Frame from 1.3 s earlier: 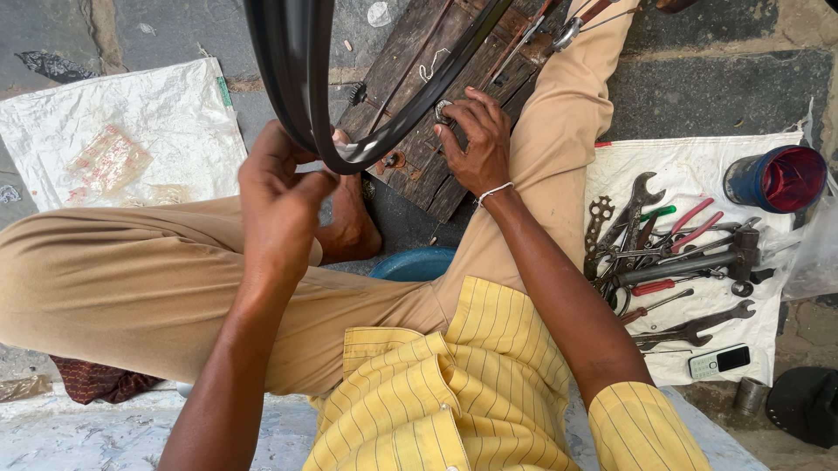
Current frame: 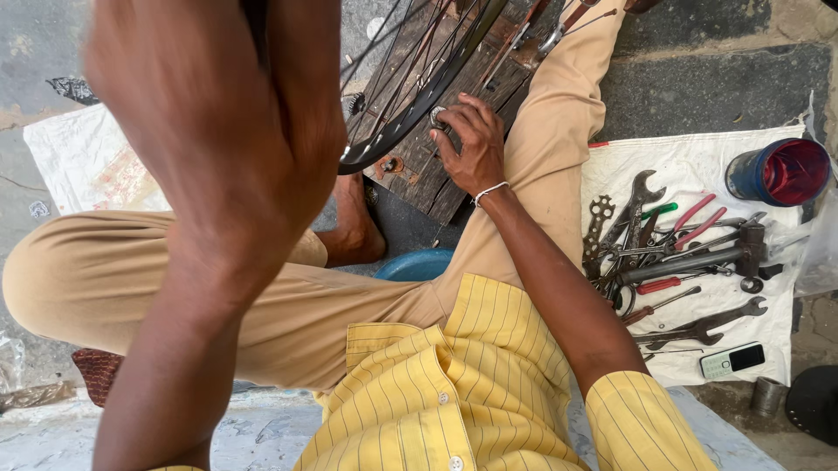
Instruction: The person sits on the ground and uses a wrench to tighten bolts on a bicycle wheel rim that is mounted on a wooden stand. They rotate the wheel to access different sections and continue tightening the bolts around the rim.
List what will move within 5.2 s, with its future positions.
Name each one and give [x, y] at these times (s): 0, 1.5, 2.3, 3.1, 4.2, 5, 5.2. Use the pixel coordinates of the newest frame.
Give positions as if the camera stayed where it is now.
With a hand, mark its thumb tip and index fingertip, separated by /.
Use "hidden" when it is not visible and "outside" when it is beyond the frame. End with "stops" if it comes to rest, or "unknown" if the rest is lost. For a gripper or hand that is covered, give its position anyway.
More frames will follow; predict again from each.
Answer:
black spoked bicycle wheel: [399, 72] outside outside outside outside outside outside
left hand: outside [359, 81]/outside [379, 102]/outside [392, 83]/outside [360, 105]/outside [373, 106]/outside [376, 123]/[329, 2]
right hand: [436, 134]/[440, 122] [360, 65]/outside [380, 44]/outside [326, 20]/outside [398, 25]/outside [354, 88]/outside [380, 56]/outside

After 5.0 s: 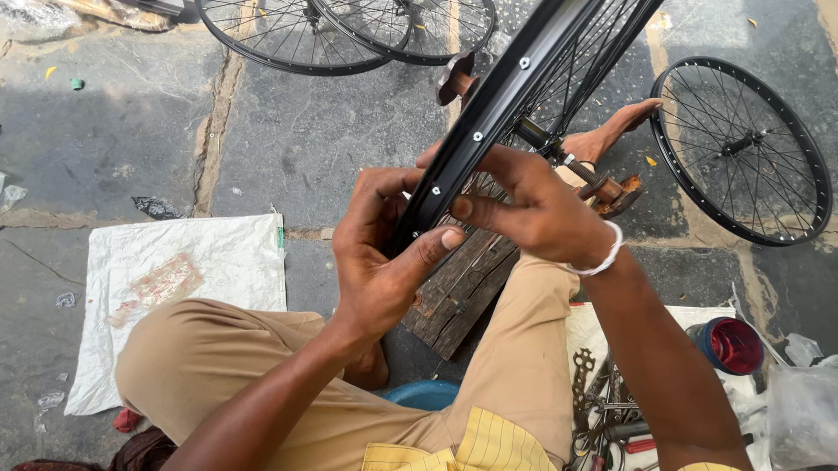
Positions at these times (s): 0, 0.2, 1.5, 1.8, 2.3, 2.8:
black spoked bicycle wheel: [511, 120] [519, 126] [503, 131] [502, 132] [505, 133] [498, 136]
left hand: [458, 228]/[431, 175] [460, 237]/[442, 180] [413, 213]/[421, 194] [409, 212]/[419, 196] [412, 212]/[421, 198] [420, 254]/[401, 220]
right hand: [445, 220]/[419, 173] [454, 207]/[447, 163] [620, 120]/[641, 127] [624, 125]/[641, 131] stops

